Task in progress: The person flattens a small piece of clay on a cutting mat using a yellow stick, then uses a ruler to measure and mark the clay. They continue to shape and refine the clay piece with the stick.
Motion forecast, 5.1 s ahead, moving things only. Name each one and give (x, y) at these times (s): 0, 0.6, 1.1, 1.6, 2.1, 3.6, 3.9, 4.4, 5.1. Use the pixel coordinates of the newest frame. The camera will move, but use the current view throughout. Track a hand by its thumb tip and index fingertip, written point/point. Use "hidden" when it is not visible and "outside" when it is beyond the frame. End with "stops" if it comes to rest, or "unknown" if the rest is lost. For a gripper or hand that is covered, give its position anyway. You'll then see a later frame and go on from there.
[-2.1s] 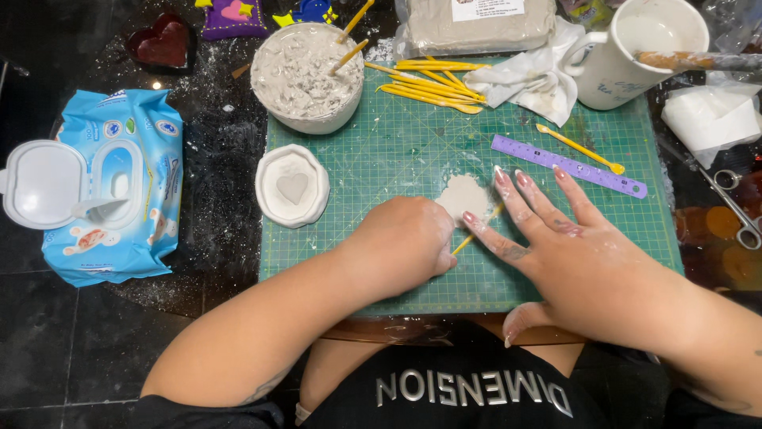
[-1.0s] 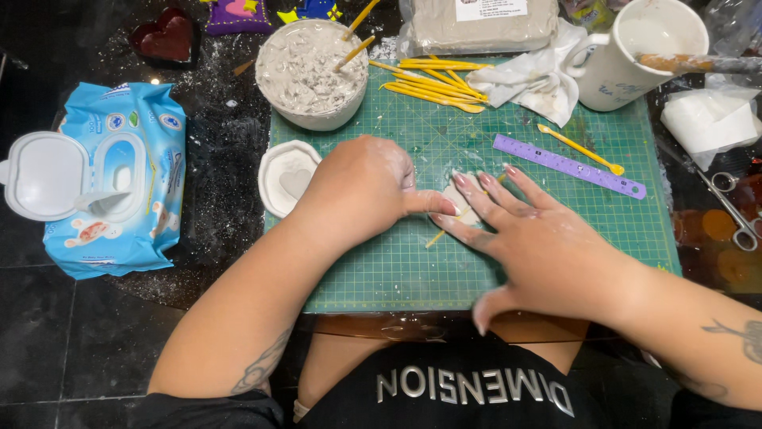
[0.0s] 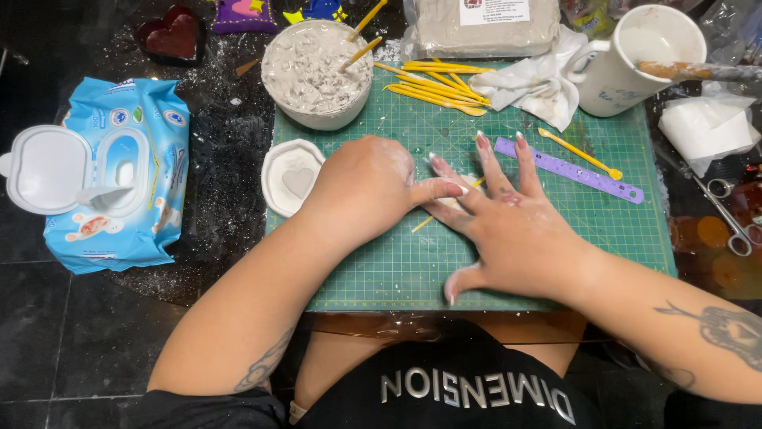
thin yellow sculpting stick: (448, 205) (453, 211) (453, 200) (465, 208) (470, 209) (448, 216) (448, 204) (464, 210) (463, 190)
left hand: (460, 188)/(393, 200) (458, 184)/(393, 196) (459, 179)/(393, 197) (439, 242)/(395, 202) (438, 244)/(411, 203) (439, 234)/(389, 205) (432, 237)/(406, 213) (428, 209)/(416, 199) (455, 223)/(456, 174)
right hand: (441, 301)/(418, 192) (439, 317)/(423, 206) (434, 265)/(426, 185) (444, 311)/(441, 209) (453, 304)/(446, 197) (440, 324)/(439, 212) (464, 252)/(498, 124) (425, 332)/(446, 209) (444, 255)/(465, 162)

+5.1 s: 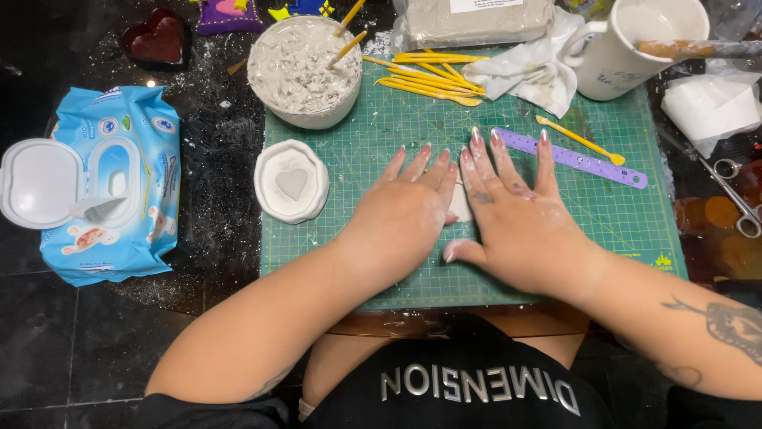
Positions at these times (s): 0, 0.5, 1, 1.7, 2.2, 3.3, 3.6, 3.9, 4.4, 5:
thin yellow sculpting stick: (460, 184) (463, 179) (419, 147) (423, 144) (424, 144) (424, 145) (424, 145) (423, 144) (419, 144) (431, 157)
yellow sculpting tool with round tip: (580, 139) (560, 125) (569, 125) (515, 152) (513, 154) (522, 168) (525, 164) (537, 134) (565, 119) (610, 133)
left hand: (453, 218)/(452, 167) (400, 179)/(426, 170) (375, 164)/(396, 151) (416, 162)/(428, 133) (420, 160)/(428, 126) (422, 161)/(427, 126) (424, 161)/(427, 126) (421, 159)/(428, 132) (389, 170)/(434, 111) (399, 158)/(428, 129)
right hand: (443, 251)/(460, 155) (564, 135)/(575, 125) (594, 141)/(592, 122) (517, 157)/(534, 158) (511, 158)/(514, 157) (522, 169)/(525, 172) (524, 167)/(529, 171) (535, 143)/(536, 139) (564, 125)/(565, 127) (481, 125)/(478, 119)

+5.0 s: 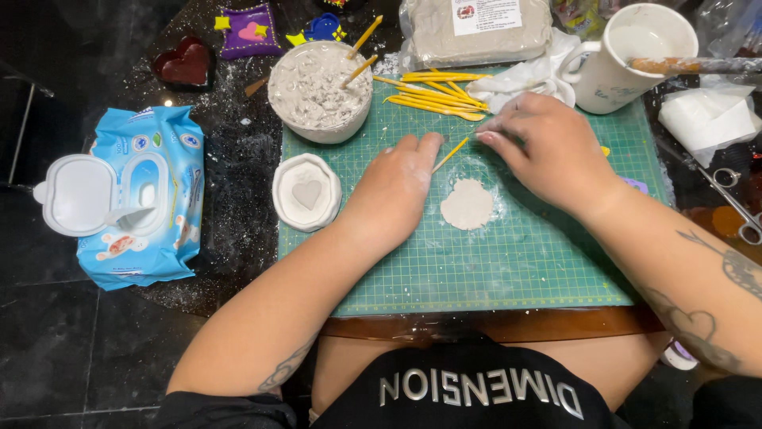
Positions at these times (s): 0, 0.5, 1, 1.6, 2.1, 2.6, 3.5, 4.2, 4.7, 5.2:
thin yellow sculpting stick: (437, 168) (432, 170) (426, 154) (449, 146) (452, 151) (458, 152) (542, 133) (521, 156) stops
left hand: (407, 169)/(434, 142) (403, 178)/(419, 166) (405, 172)/(420, 158) (438, 168)/(456, 166) (448, 180)/(449, 172) (459, 178)/(457, 168) (437, 153)/(443, 146) stops
right hand: (483, 138)/(481, 133) (454, 117)/(460, 100) (466, 105)/(480, 104) (474, 108)/(483, 93) (478, 105)/(479, 91) (471, 132)/(469, 122) (505, 155)/(518, 146) (491, 179)/(502, 169) (490, 178)/(499, 169) (489, 182)/(496, 173)

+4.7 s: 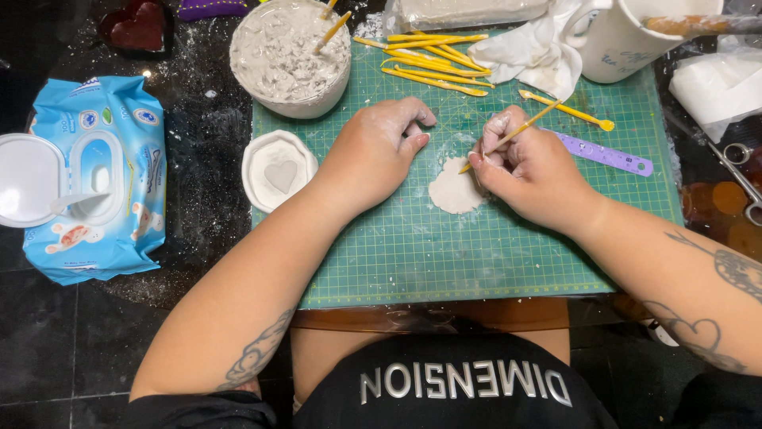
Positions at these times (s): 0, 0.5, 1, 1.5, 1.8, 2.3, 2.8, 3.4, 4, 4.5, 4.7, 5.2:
thin yellow sculpting stick: (512, 136) (510, 139) (510, 139) (561, 111) (550, 131) (557, 131) (548, 117) (525, 124) (573, 86) (560, 132) (548, 131) (539, 138)
purple plastic ruler: (576, 147) (576, 147) (576, 147) (576, 147) (576, 147) (530, 135) (524, 132) (533, 146) (557, 182) (466, 237) (458, 248) (504, 270)
left hand: (419, 135)/(429, 126) (421, 136)/(429, 128) (421, 137)/(429, 128) (422, 139)/(431, 130) (421, 139)/(429, 128) (421, 139)/(429, 129) (422, 139)/(430, 130) (425, 141)/(433, 130) (481, 130)/(496, 118) (442, 104)/(419, 140) (430, 139)/(418, 166) (468, 149)/(441, 178)
right hand: (482, 159)/(492, 150) (480, 164)/(488, 154) (484, 162)/(491, 154) (519, 110)/(503, 99) (520, 148)/(543, 128) (529, 160)/(546, 130) (534, 161)/(537, 119) (543, 156)/(519, 129) (511, 123)/(553, 78) (508, 167)/(526, 146) (572, 133)/(532, 133) (503, 149)/(539, 188)

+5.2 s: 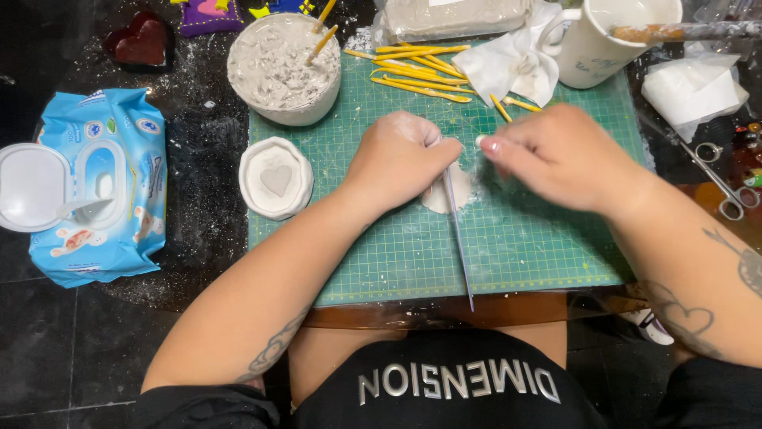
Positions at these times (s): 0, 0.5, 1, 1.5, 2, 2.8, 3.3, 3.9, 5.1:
left hand: (451, 147)/(425, 174) (454, 141)/(442, 162) (449, 129)/(452, 135) (450, 127)/(455, 135) (449, 128)/(454, 135) (449, 129)/(452, 137) (448, 128)/(449, 138) (447, 128)/(447, 139) (447, 142)/(446, 151)
right hand: (484, 146)/(520, 183) (442, 205)/(479, 236) (443, 204)/(466, 243) (442, 203)/(462, 240) (443, 204)/(464, 241) (444, 199)/(461, 236) (442, 196)/(460, 231) (439, 198)/(461, 235) (441, 218)/(470, 255)

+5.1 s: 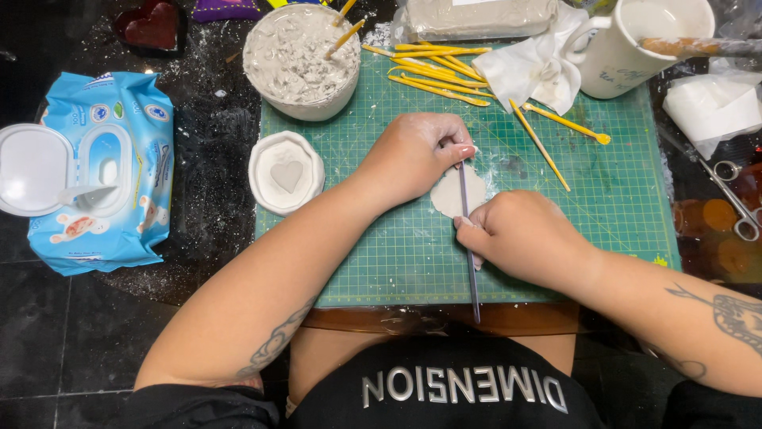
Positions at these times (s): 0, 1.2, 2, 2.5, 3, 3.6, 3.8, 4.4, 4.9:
purple plastic ruler: (468, 232) (480, 182) (479, 185) (479, 186) (479, 187) (484, 187) (487, 186) (519, 157) (478, 123)
left hand: (467, 146)/(464, 155) (412, 190)/(402, 186) (409, 193)/(401, 190) (408, 193)/(401, 192) (408, 194)/(401, 194) (411, 193)/(407, 197) (417, 193)/(413, 196) (446, 165)/(430, 161) (410, 127)/(393, 132)
right hand: (456, 223)/(484, 263) (506, 193)/(519, 183) (510, 193)/(515, 188) (512, 195)/(517, 192) (512, 194)/(517, 192) (519, 194)/(528, 193) (525, 193)/(530, 191) (552, 167)/(559, 161) (506, 147)/(518, 105)

